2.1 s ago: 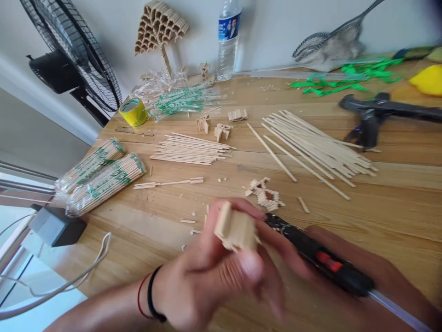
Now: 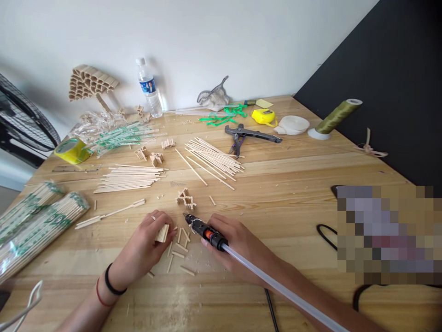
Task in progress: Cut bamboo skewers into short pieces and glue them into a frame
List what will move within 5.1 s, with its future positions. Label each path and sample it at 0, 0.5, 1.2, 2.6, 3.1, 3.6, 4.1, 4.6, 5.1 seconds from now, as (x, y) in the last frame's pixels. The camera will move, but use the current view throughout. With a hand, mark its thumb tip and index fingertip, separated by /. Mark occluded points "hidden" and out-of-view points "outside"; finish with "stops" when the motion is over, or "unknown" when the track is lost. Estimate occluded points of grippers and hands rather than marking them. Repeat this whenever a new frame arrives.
small frame of glued bamboo pieces: (162, 233) (164, 234) (154, 231) (166, 224) (169, 227) (171, 229) stops
left hand: (173, 228)/(172, 235) (175, 229)/(175, 237) (170, 227)/(163, 232) (176, 229)/(172, 218) (177, 232)/(178, 222) (177, 234)/(181, 224) stops

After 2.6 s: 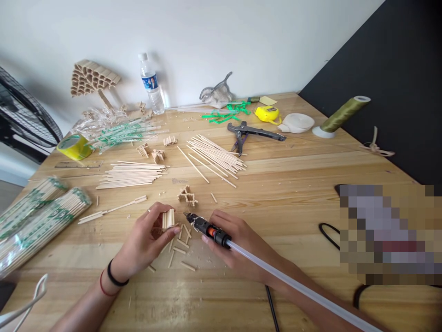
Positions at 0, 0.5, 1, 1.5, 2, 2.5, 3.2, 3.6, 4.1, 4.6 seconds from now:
small frame of glued bamboo pieces: (167, 220) (170, 224) (172, 226) stops
left hand: (178, 226)/(173, 215) (179, 229)/(180, 219) (178, 231)/(182, 220) stops

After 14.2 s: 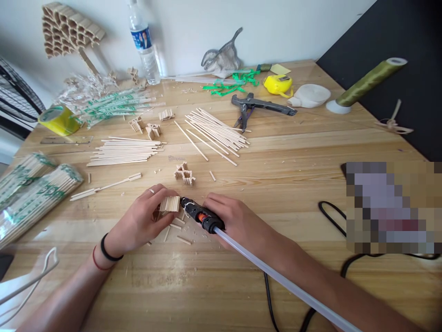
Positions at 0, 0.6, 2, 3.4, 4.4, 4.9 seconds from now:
right hand: (204, 222)/(207, 223) (205, 221)/(207, 222) (212, 223)/(207, 223) stops

